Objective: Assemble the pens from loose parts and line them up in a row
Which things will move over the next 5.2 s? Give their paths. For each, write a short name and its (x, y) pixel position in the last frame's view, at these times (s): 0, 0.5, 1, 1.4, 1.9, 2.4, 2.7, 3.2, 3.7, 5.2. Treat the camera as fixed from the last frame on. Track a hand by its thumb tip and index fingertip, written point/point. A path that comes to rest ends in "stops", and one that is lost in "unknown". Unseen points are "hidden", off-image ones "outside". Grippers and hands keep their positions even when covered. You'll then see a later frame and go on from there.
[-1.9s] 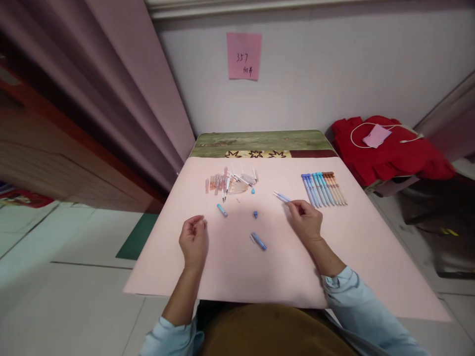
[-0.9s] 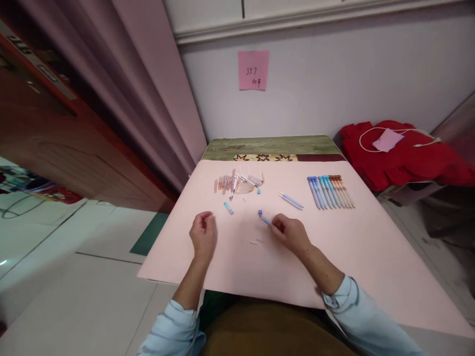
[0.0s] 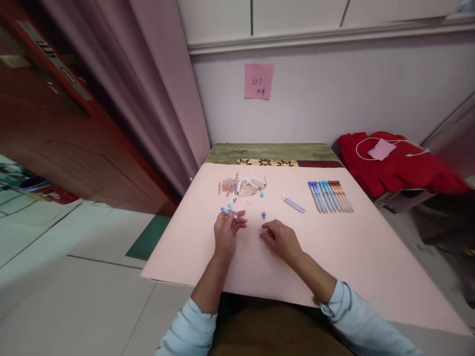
blue pen cap tube: (229, 213) (245, 222) (249, 223) (250, 223) (248, 221) (248, 221) (248, 222) (249, 222) (243, 218) (250, 223)
small white pen insert: (260, 237) (261, 234) (262, 222) (259, 218) (256, 221) (255, 223) (255, 224) hidden hidden hidden
left hand: (234, 211)/(234, 214) (248, 223)/(247, 221) (253, 225)/(252, 220) (254, 225)/(254, 221) (248, 221)/(251, 222) (250, 220)/(253, 224) (250, 220)/(253, 224) (247, 220)/(251, 224) (244, 217)/(247, 220) (251, 223)/(254, 228)
right hand: (265, 234)/(262, 229) (265, 231)/(264, 233) (266, 215)/(266, 214) (262, 217)/(262, 216) (256, 223)/(258, 221) (256, 224)/(257, 224) (257, 224)/(258, 225) (256, 224)/(259, 222) (272, 232)/(274, 234) (253, 229)/(258, 228)

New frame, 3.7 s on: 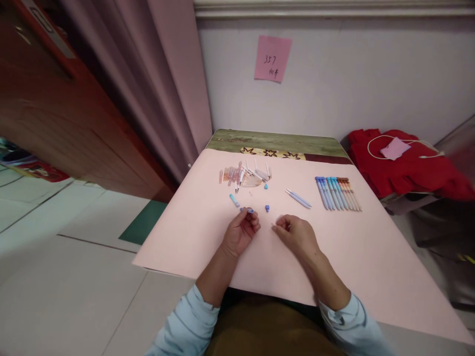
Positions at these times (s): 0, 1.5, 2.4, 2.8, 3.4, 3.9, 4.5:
blue pen cap tube: (247, 210) (254, 216) (248, 212) (246, 213) (246, 214) (243, 209) (243, 208)
left hand: (248, 209)/(251, 213) (256, 216)/(259, 221) (250, 213)/(253, 214) (249, 214)/(251, 214) (249, 214)/(250, 217) (244, 209)/(246, 210) (242, 207)/(246, 207)
right hand: (277, 227)/(279, 229) (259, 223)/(264, 222) (294, 204)/(289, 213) (293, 205)/(289, 215) (266, 214)/(268, 216) (276, 154)/(276, 157) (260, 149)/(259, 150)

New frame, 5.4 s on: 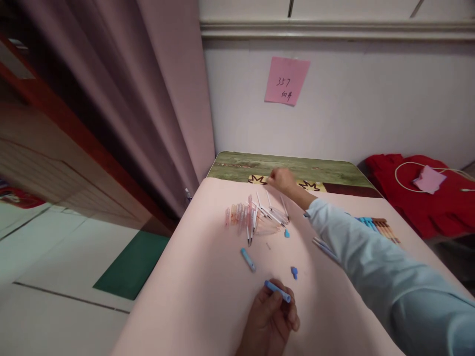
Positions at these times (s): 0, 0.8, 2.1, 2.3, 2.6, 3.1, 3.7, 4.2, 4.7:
blue pen cap tube: (278, 291) (288, 305) (295, 311) (296, 312) (297, 312) (303, 314) (283, 300) stops
left hand: (280, 293)/(282, 291) (293, 310)/(292, 301) (295, 303)/(298, 323) (295, 303)/(299, 326) (295, 303)/(299, 324) (301, 309)/(301, 330) (285, 303)/(286, 297) stops
right hand: (272, 180)/(272, 181) (311, 299)/(310, 299) (318, 332)/(310, 328) (317, 328)/(307, 323) (316, 328)/(307, 318) (315, 333)/(308, 322) (360, 272)/(356, 271) (353, 271)/(352, 268) (355, 275)/(350, 270)

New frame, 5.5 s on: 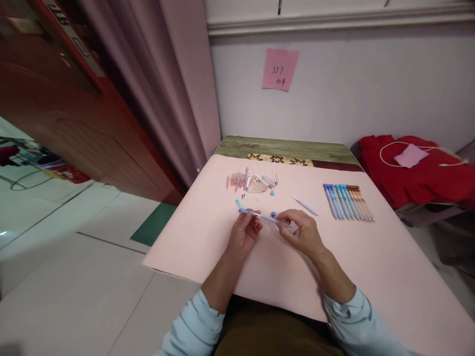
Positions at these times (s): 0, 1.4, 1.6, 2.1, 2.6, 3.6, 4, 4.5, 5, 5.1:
blue pen cap tube: (248, 212) (247, 213) (248, 213) (250, 214) (250, 214) (250, 213) (250, 212) (281, 191) (321, 187) (322, 187)
pale blue pen body: (270, 219) (267, 221) (271, 222) (272, 224) (273, 227) (271, 225) (273, 224) (294, 205) (329, 195) (329, 194)
left hand: (251, 214)/(251, 212) (255, 216)/(254, 214) (254, 215)/(254, 213) (256, 215)/(255, 215) (257, 216)/(257, 216) (261, 219)/(262, 218) (261, 217)/(261, 218) (262, 217)/(263, 219) stops
right hand: (282, 224)/(278, 222) (274, 221)/(274, 218) (272, 223)/(275, 218) (270, 225)/(273, 222) (269, 225)/(272, 224) (268, 225)/(271, 227) (270, 225)/(270, 225) (295, 212)/(293, 212) (329, 202)/(328, 203) (329, 202)/(329, 203)

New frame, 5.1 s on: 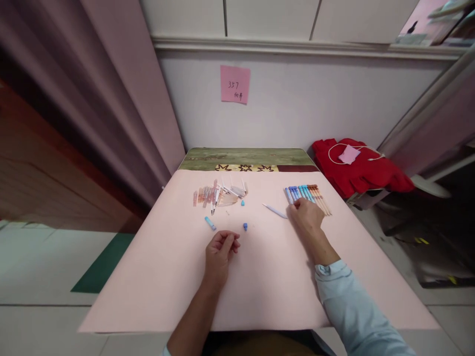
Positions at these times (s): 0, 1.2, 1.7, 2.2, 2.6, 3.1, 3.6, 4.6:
blue pen cap tube: (287, 193) (263, 199) (243, 215) (244, 216) (244, 216) (244, 215) (244, 216) (246, 212)
pale blue pen body: (291, 202) (270, 217) (256, 224) (255, 226) (255, 225) (256, 225) (254, 226) (258, 222)
dark blue pen topper: (245, 226) (247, 220) (231, 207) (234, 207) stops
left hand: (234, 235)/(236, 237) (252, 219)/(248, 219) (231, 206)/(231, 203) (233, 207)/(232, 205) (235, 207)/(234, 205) (238, 208)/(236, 206) (238, 208)/(236, 208) (223, 205)/(234, 207)
right hand: (295, 206)/(295, 207) (268, 215)/(268, 214) (259, 228)/(257, 227) (258, 229)/(256, 228) (258, 229)/(256, 228) (258, 229)/(256, 228) (256, 230)/(255, 228) (261, 223)/(262, 224)

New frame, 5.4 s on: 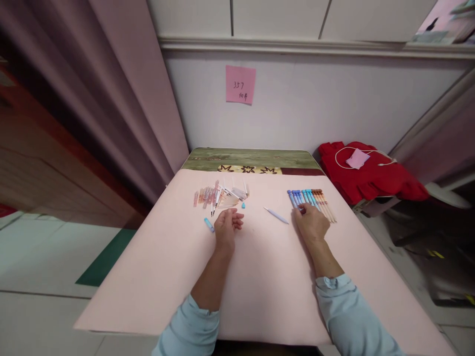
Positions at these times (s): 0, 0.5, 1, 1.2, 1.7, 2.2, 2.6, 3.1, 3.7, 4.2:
turquoise pen cap tube: (209, 224) (209, 224) (209, 224) (209, 224) (209, 224) (208, 224) (208, 224) (207, 224) (215, 223) (222, 222)
left hand: (231, 208)/(235, 211) (214, 208)/(214, 208) (193, 216)/(191, 214) (193, 216)/(192, 213) (199, 220)/(197, 221) (213, 226)/(206, 225) (209, 228)/(206, 225) (209, 228)/(206, 225) (208, 229)/(206, 226) (222, 218)/(220, 222)
right hand: (298, 210)/(299, 208) (284, 210)/(284, 212) (280, 217)/(282, 217) (281, 218)/(282, 218) (278, 218)/(279, 218) (279, 219)/(280, 218) (279, 219)/(280, 219) (279, 218)/(280, 219) (279, 219)/(280, 217) (257, 227)/(256, 223)

